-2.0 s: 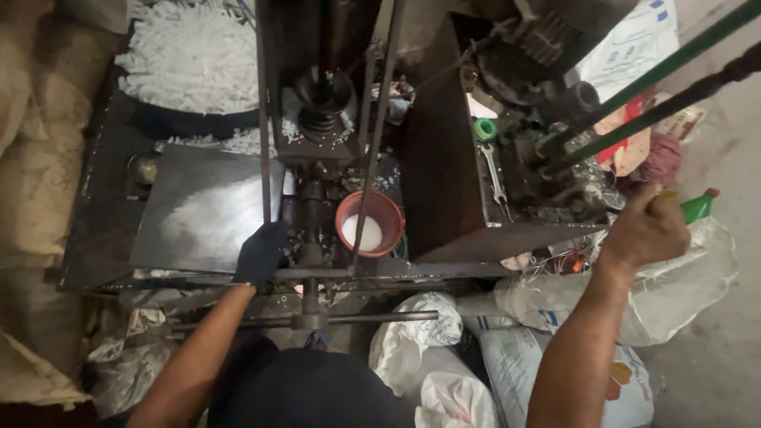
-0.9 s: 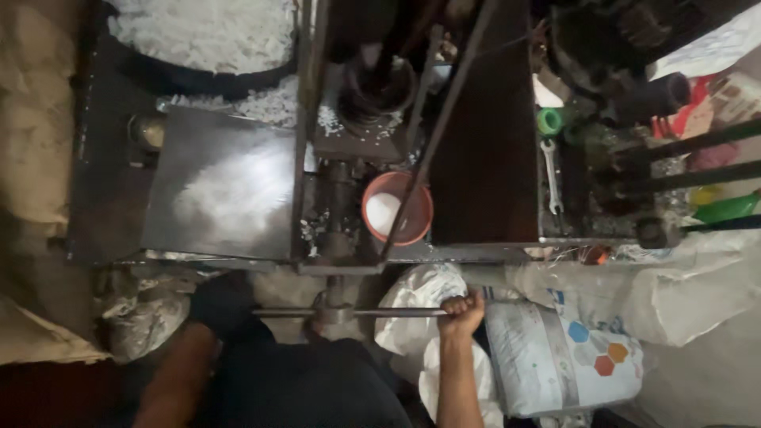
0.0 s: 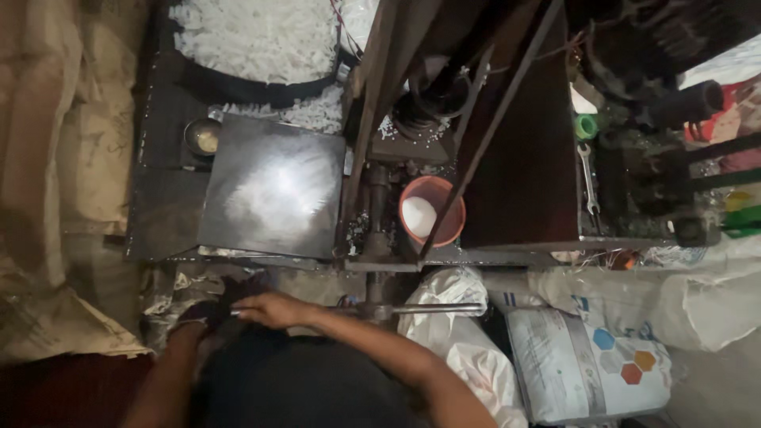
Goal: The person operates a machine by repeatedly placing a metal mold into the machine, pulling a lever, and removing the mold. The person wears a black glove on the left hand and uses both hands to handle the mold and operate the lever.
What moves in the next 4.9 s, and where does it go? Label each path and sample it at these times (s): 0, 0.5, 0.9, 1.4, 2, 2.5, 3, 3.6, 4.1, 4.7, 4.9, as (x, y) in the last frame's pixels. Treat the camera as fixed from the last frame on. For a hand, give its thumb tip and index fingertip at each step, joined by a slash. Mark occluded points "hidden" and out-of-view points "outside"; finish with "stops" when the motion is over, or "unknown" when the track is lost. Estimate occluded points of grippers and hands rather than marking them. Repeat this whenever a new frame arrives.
metal mold block: (353, 164) (353, 164) (353, 164) (353, 164) (329, 159) (303, 154) (254, 183) (257, 190) (266, 181) (282, 178) (261, 181)
steel T-bar clamp handle: (376, 310) (372, 293) stops
left hand: (224, 320)/(221, 318) (261, 245)/(266, 252) (286, 232)/(292, 240) (292, 231)/(290, 236) (358, 159)/(349, 145) (299, 171)/(286, 142) (226, 212)/(223, 204) (262, 248)/(255, 214) (336, 175)/(333, 161) (315, 162)/(317, 155) (258, 198)/(267, 166)
right hand: (243, 321)/(230, 308) (351, 240)/(345, 241) (388, 217)/(389, 219) (377, 204)/(376, 200) (404, 167)/(400, 166) (398, 182)/(396, 180) (260, 217)/(290, 182) (257, 232)/(294, 190) (385, 217)/(389, 215) stops

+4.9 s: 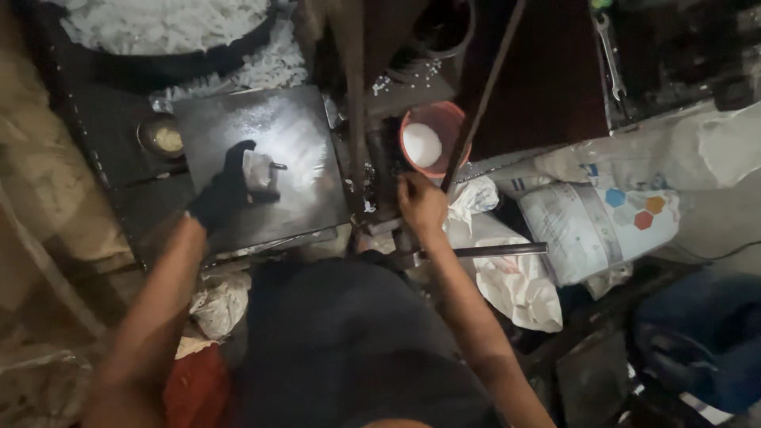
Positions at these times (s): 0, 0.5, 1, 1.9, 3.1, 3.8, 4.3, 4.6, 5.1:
metal mold block: (260, 176) (283, 200) (310, 185) (270, 181) (252, 183) (240, 179) (236, 188) (243, 192) (254, 189)
left hand: (262, 193)/(256, 152) (276, 201)/(276, 175) (318, 213)/(302, 149) (267, 204)/(267, 155) (220, 190)/(219, 177) (260, 213)/(212, 175) (249, 201)/(234, 191) (257, 214)/(239, 206) (336, 136)/(321, 118)
right hand: (401, 176)/(405, 173) (400, 178)/(404, 175) (403, 179)/(406, 174) (352, 214)/(351, 205) (317, 190)/(314, 192) outside (252, 176)/(233, 163) (271, 196)/(252, 180) (401, 176)/(403, 172)

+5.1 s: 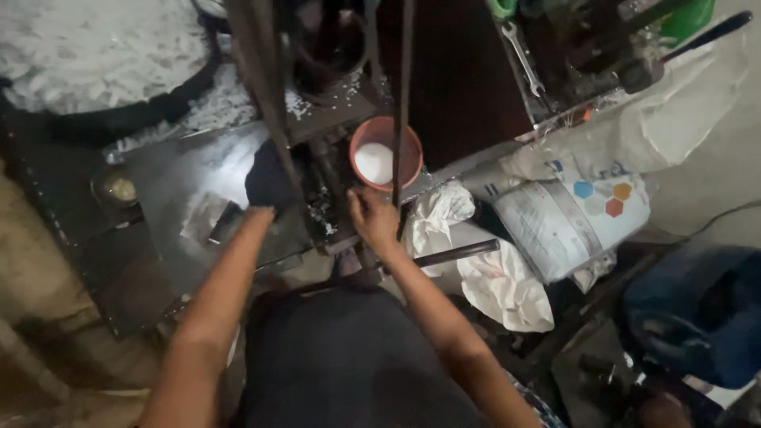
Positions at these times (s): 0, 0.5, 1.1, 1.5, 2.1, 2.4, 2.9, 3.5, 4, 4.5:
metal mold block: (214, 221) (216, 217) (230, 211) (220, 207) (276, 127) (279, 125) (293, 126) (296, 139) stops
left hand: (292, 163)/(276, 147) (278, 193)/(267, 183) (194, 231)/(188, 217) (231, 227)/(197, 209) (277, 147)/(250, 119) (282, 141)/(265, 130) (290, 144)/(285, 125) (241, 268)/(246, 261) (307, 303)/(302, 295) (318, 310)/(304, 288)
right hand: (351, 194)/(354, 190) (339, 214)/(340, 209) (237, 226)/(261, 201) (249, 235)/(246, 222) (348, 190)/(352, 186) (350, 190)/(355, 186) (349, 189)/(353, 187) (396, 256)/(395, 248) (442, 234)/(426, 231) (482, 199)/(490, 209)

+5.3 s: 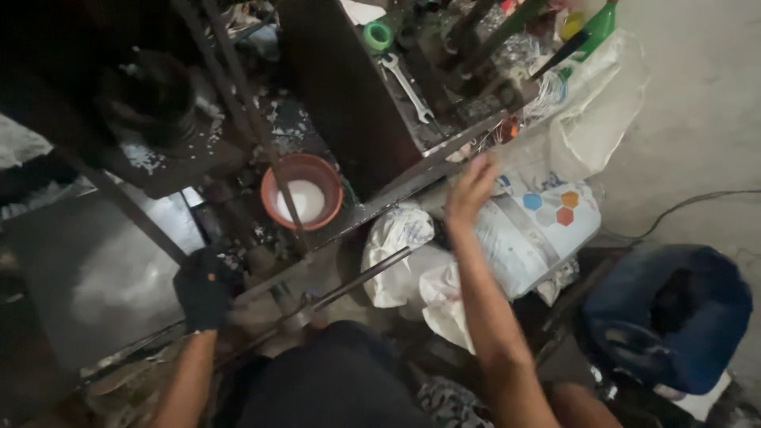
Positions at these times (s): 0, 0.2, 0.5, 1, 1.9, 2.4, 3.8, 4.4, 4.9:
short black control lever: (561, 55) (556, 45) (548, 30) (544, 40) (553, 31) (558, 32) (577, 91) (581, 91) (569, 51)
right hand: (475, 161)/(488, 149) (591, 9)/outside outside outside outside outside (591, 56)/(589, 79) (607, 44)/(601, 57) (298, 201)/(295, 183)

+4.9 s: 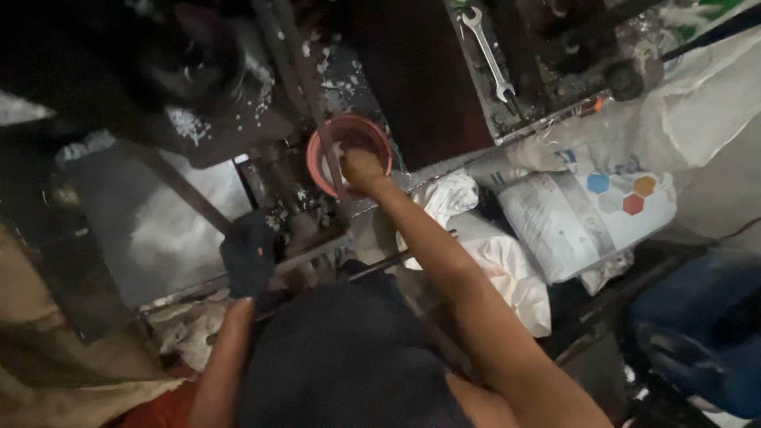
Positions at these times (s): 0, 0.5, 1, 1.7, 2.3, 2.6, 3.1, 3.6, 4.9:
handful of white plastic granules: hidden (348, 164) (369, 151) outside outside hidden hidden hidden hidden
left hand: (259, 224)/(261, 216) (260, 216)/(265, 217) (258, 221)/(262, 214) (253, 216)/(259, 210) (263, 222)/(271, 218) (262, 218)/(267, 214) (260, 225)/(263, 216) (256, 222)/(257, 214) (251, 332)/(246, 327)
right hand: (341, 169)/(340, 149) (334, 172)/(337, 168) (364, 128)/(369, 142) outside outside outside (363, 168)/(359, 149) (582, 115)/(592, 103) (540, 171)/(546, 162)

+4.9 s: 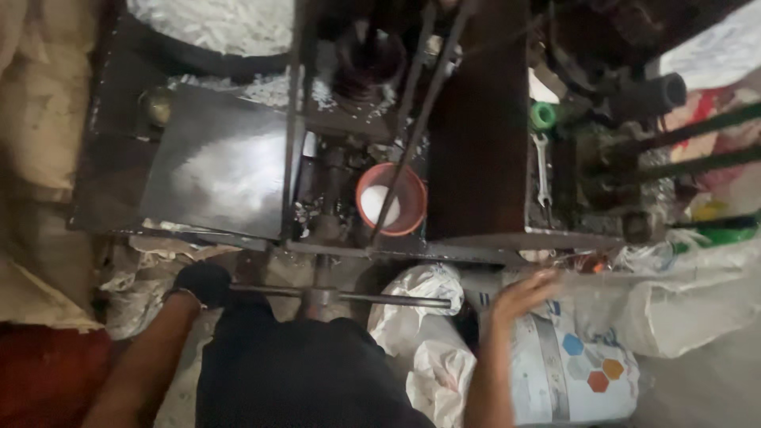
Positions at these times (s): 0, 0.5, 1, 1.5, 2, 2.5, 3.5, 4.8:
metal mold block: (315, 145) (315, 145) (315, 145) (315, 145) (315, 145) (314, 148) (217, 156) (210, 160)
left hand: (228, 294)/(224, 288) (236, 286)/(232, 285) (251, 280)/(252, 276) (207, 201)/(219, 201) (202, 125)/(214, 130) (313, 149)/(309, 126) (205, 161)/(189, 131) (262, 161)/(265, 142)
right hand: (550, 273)/(557, 269) (478, 288)/(463, 301) (220, 301)/(225, 307) (204, 269)/(219, 253) (400, 262)/(392, 260) (367, 153)/(369, 150) (291, 185)/(293, 180) (310, 192)/(316, 188)

